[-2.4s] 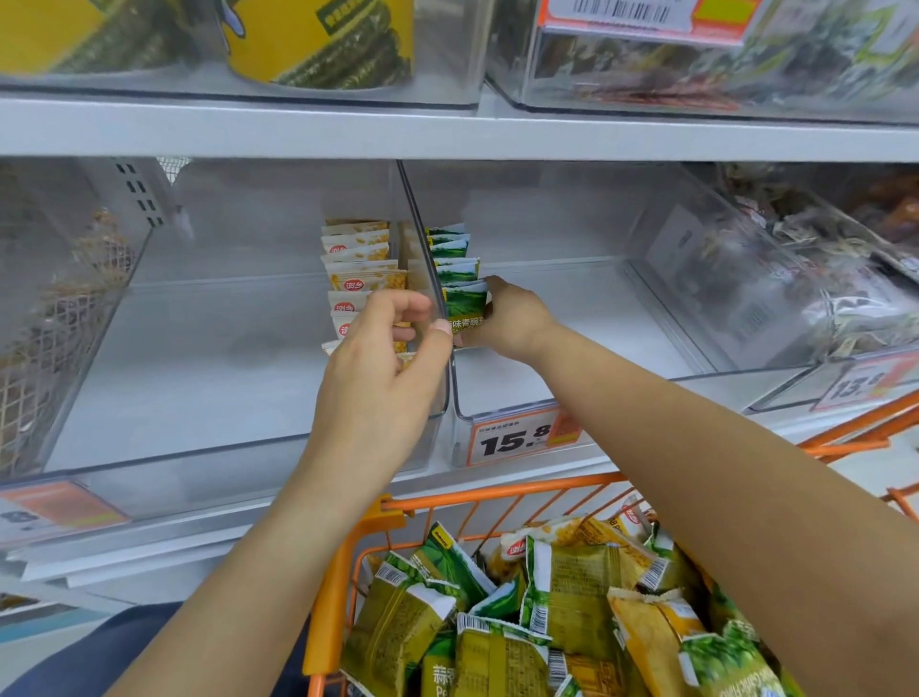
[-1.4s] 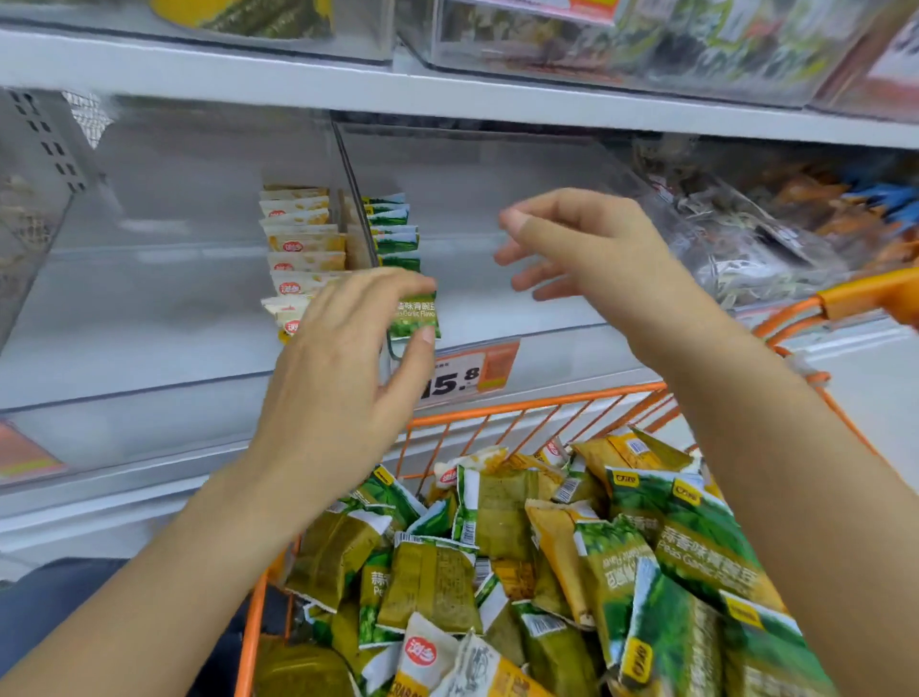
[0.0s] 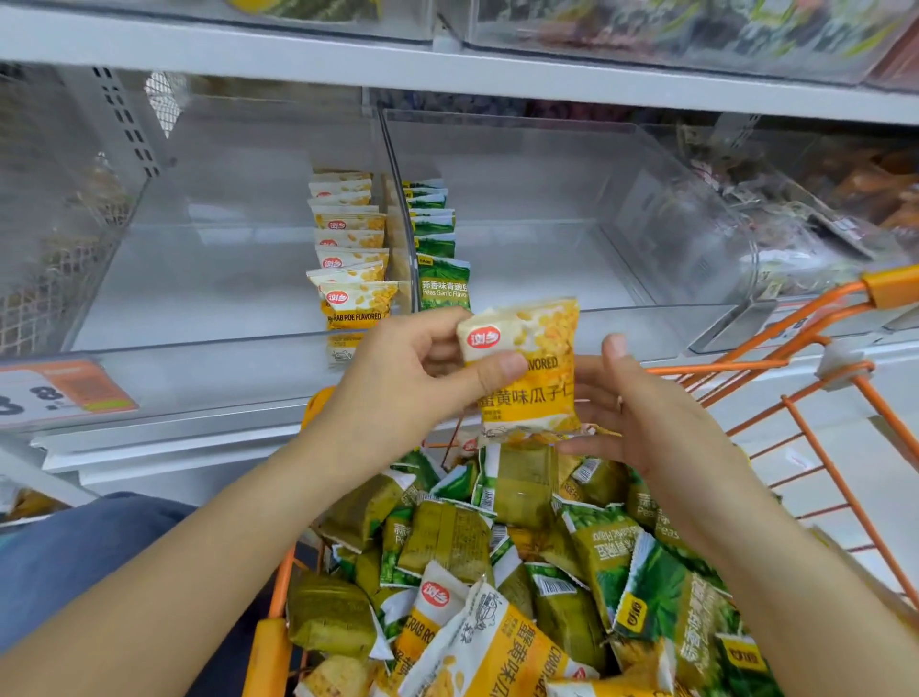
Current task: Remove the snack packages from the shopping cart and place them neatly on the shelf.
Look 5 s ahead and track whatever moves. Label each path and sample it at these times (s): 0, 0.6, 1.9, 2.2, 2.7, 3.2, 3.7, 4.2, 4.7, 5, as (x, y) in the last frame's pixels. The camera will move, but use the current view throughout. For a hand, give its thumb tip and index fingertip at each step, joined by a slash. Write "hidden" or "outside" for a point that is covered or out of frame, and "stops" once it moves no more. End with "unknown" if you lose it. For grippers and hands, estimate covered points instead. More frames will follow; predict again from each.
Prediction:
yellow crab roe snack packet: (523, 368) (470, 319) hidden hidden hidden hidden hidden hidden hidden hidden
green garlic pea packet: hidden hidden (447, 489) (449, 446) (497, 369) (480, 255) (439, 259) (437, 254) (442, 271) (439, 254)
left hand: (529, 364)/(527, 347) (493, 345)/(473, 278) (432, 324)/(439, 340) (438, 329)/(444, 344) (509, 388)/(441, 398) (416, 262)/(417, 235) (419, 266)/(417, 226) stops
right hand: (585, 335)/(531, 376) (497, 348)/(481, 321) (445, 458)/(423, 444) (476, 415)/(481, 425) (524, 359)/(528, 353) (482, 271)/(492, 259) (438, 282)/(442, 266) (432, 269)/(452, 234) (435, 308)/(444, 263) (432, 285)/(455, 238)

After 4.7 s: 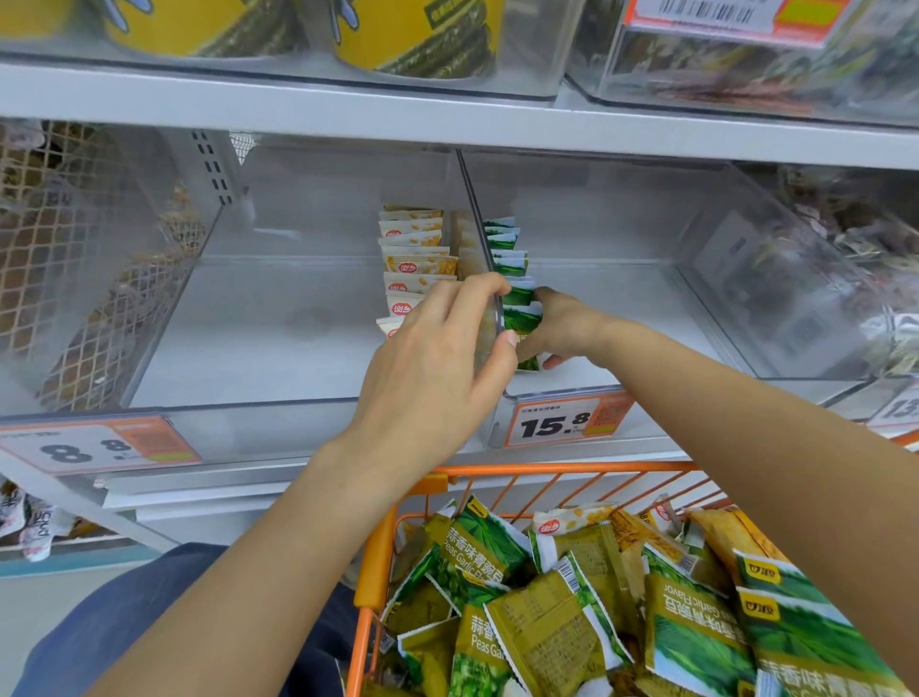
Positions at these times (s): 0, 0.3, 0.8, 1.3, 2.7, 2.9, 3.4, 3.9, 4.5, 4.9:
green garlic pea packet: (523, 328) (521, 309) stops
green garlic pea packet: (553, 632) (553, 632) (553, 632) (553, 632) (635, 486) (641, 462) (529, 351) (520, 350) (520, 335) (519, 329)
left hand: (509, 329)/(506, 279) (509, 328)/(507, 278) (511, 327)/(510, 277) (511, 335)/(504, 266) (654, 478)/(631, 449) (617, 424)/(613, 412) (514, 358)/(493, 299) (516, 348)/(492, 298) stops
right hand: (504, 358)/(513, 307) (501, 332)/(525, 280) (510, 335)/(526, 279) (550, 273)/(562, 231) (651, 506)/(630, 477) (627, 454)/(642, 463) (523, 342)/(539, 330) (504, 330)/(538, 321) (509, 373)/(516, 340) (509, 359)/(516, 326)

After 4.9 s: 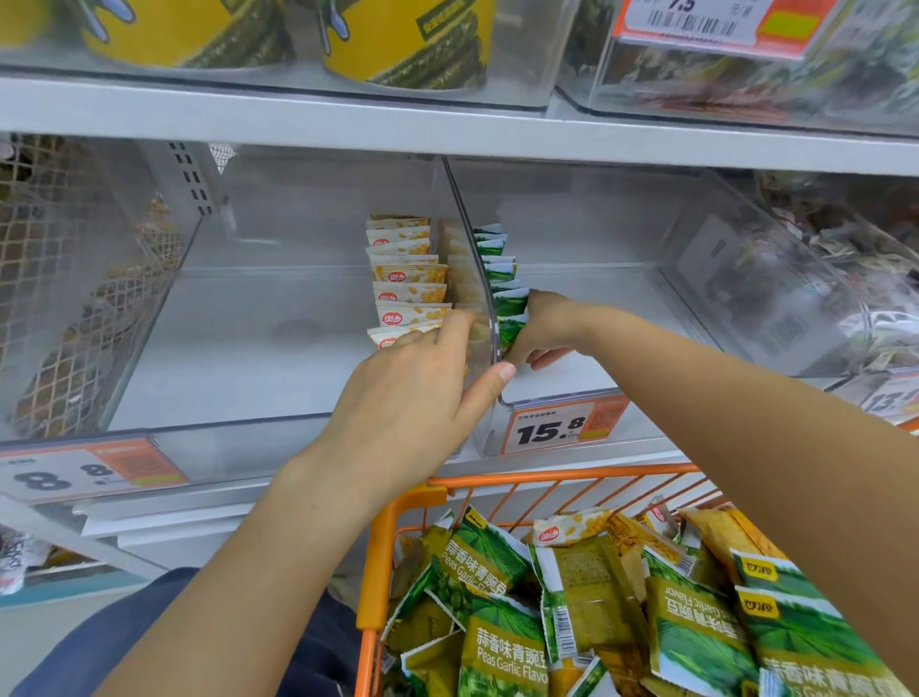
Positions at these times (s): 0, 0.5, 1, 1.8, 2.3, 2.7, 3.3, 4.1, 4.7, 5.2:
green garlic pea packet: (510, 335) (509, 331) (525, 365) (525, 365) (525, 365) (525, 365) hidden hidden hidden hidden
green garlic pea packet: (592, 596) (592, 596) (592, 596) (570, 572) (639, 508) (640, 456) (517, 368) (511, 345) (516, 372) (516, 372)
green garlic pea packet: (699, 629) (699, 629) (699, 629) (699, 629) (699, 629) (699, 629) (699, 629) (699, 629) (699, 629) (608, 575)
left hand: (512, 352)/(487, 307) (515, 353)/(488, 310) (534, 372)/(528, 329) (593, 456)/(600, 455) (605, 449)/(580, 451) (624, 462)/(605, 414) (474, 345)/(469, 312) (475, 333)/(473, 319) (523, 390)/(525, 338) (608, 473)/(629, 467)
right hand: (500, 366)/(507, 332) (500, 363)/(503, 321) (620, 347)/(616, 334) (550, 573)/(552, 562) (640, 504)/(610, 479) (643, 489)/(608, 435) (516, 381)/(512, 333) (493, 363)/(509, 341) (665, 600)/(649, 521) (621, 582)/(685, 618)

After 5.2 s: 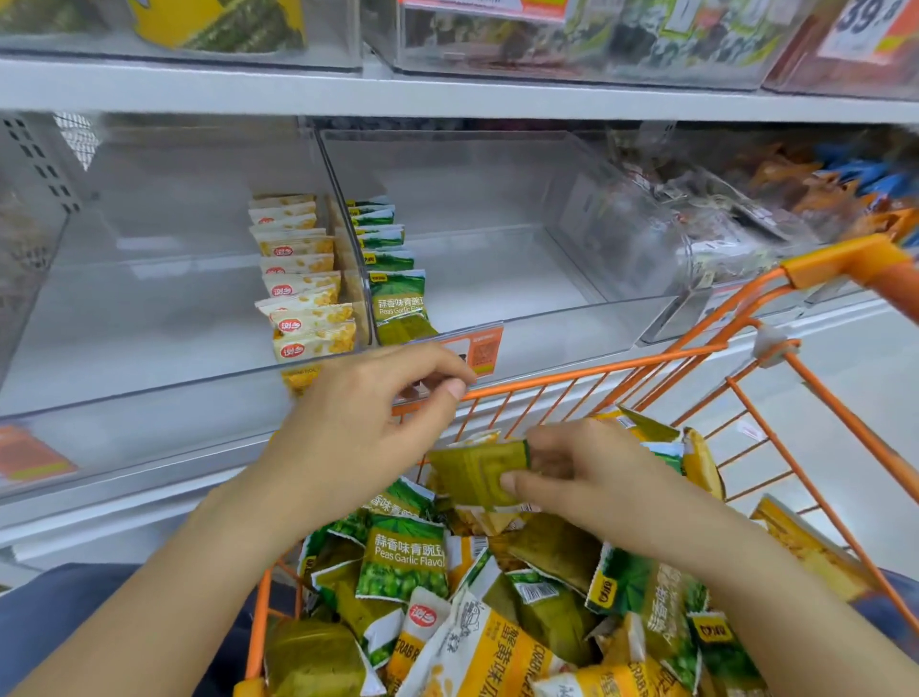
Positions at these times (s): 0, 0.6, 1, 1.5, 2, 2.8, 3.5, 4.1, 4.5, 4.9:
green garlic pea packet: (406, 329) (406, 329) (406, 329) (406, 329) (406, 329) (406, 329) (414, 318) (420, 308) (409, 300) (409, 300)
green garlic pea packet: (481, 471) (489, 368) (476, 355) (514, 310) (433, 335) (457, 271) (492, 297) (460, 322) (403, 328) (406, 342)
left hand: (456, 379)/(479, 375) (514, 395)/(512, 370) (470, 367)/(469, 359) (335, 288)/(348, 266) (330, 270)/(350, 256) (399, 272)/(420, 273) (410, 326)/(406, 334) (414, 315)/(403, 289) (419, 253)/(413, 223) (384, 266)/(372, 225)
right hand: (492, 475)/(542, 492) (512, 405)/(484, 388) (470, 367)/(497, 348) (523, 310)/(507, 312) (452, 334)/(453, 323) (473, 271)/(482, 263) (514, 293)/(511, 286) (482, 324)/(486, 315) (416, 323)/(426, 314) (407, 337)/(414, 303)

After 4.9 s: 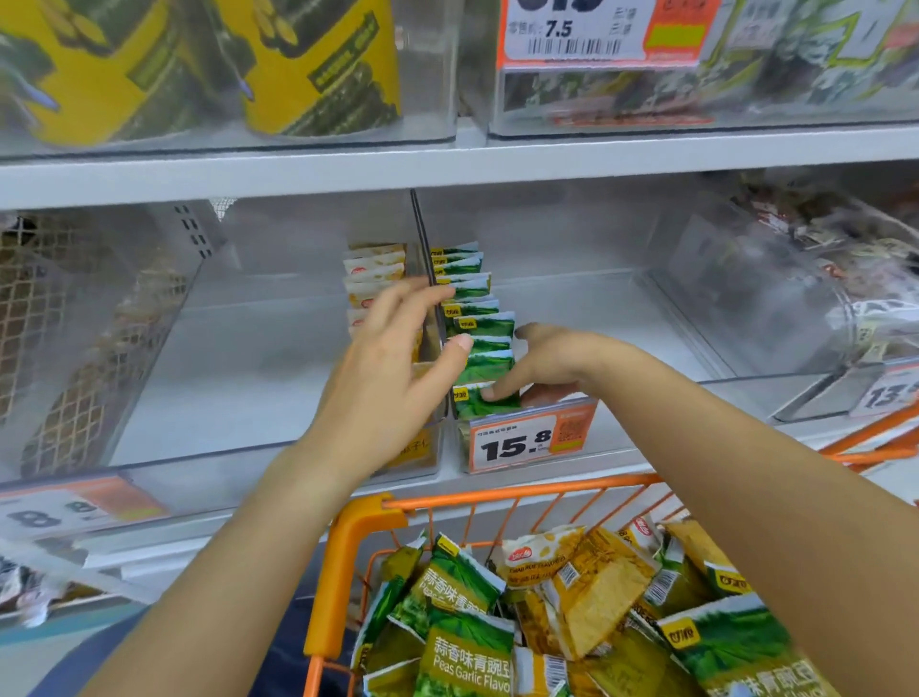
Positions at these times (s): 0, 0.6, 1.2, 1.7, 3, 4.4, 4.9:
green garlic pea packet: (485, 401) (491, 392) (491, 380) (488, 372) stops
green garlic pea packet: (740, 654) (740, 654) (740, 654) (740, 654) (501, 388) (486, 384) (486, 384)
green garlic pea packet: (468, 658) (468, 658) (468, 658) (468, 658) (468, 658) (472, 677) (509, 557)
left hand: (466, 333)/(457, 286) (462, 338)/(454, 284) (464, 336)/(456, 282) (537, 380)/(550, 353) (464, 344)/(440, 285) outside/(448, 622) (535, 588)/(516, 476)
right hand: (486, 399)/(496, 358) (506, 408)/(511, 373) (483, 404)/(488, 351) (676, 536)/(683, 509) (517, 390)/(525, 373) (527, 596)/(534, 598) (523, 564)/(532, 512)

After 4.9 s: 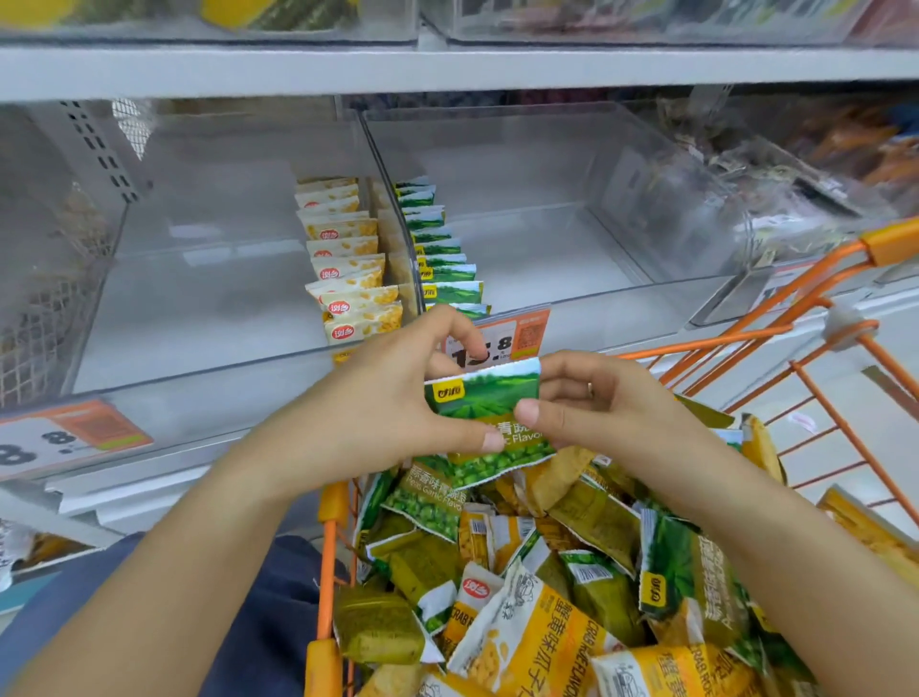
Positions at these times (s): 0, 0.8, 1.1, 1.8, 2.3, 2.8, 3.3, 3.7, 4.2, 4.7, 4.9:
green garlic pea packet: (488, 421) (463, 306) (456, 318) (449, 316) (455, 314) (462, 312) (462, 312) (469, 315) (470, 311) (466, 305) (473, 301)
green garlic pea packet: (688, 464) (688, 464) (688, 464) (688, 464) (688, 464) (590, 398) (572, 225) (557, 286) (536, 307) (480, 317) (463, 320)
left hand: (511, 441)/(490, 356) (421, 270)/(406, 223) (419, 273)/(406, 222) (420, 275)/(406, 220) (489, 338)/(491, 301) (584, 430)/(581, 371) (481, 248)/(475, 242) (451, 304)/(450, 295) (444, 290)/(445, 288) (450, 298)/(435, 281) (478, 263)/(464, 267)
right hand: (502, 420)/(503, 391) (474, 317)/(472, 302) (476, 314)/(453, 301) (452, 319)/(455, 288) (651, 437)/(664, 413) (572, 388)/(584, 381) (565, 230)/(583, 231) (558, 291)/(557, 284) (548, 298)/(531, 313) (486, 324)/(508, 333) (482, 309)/(495, 323)

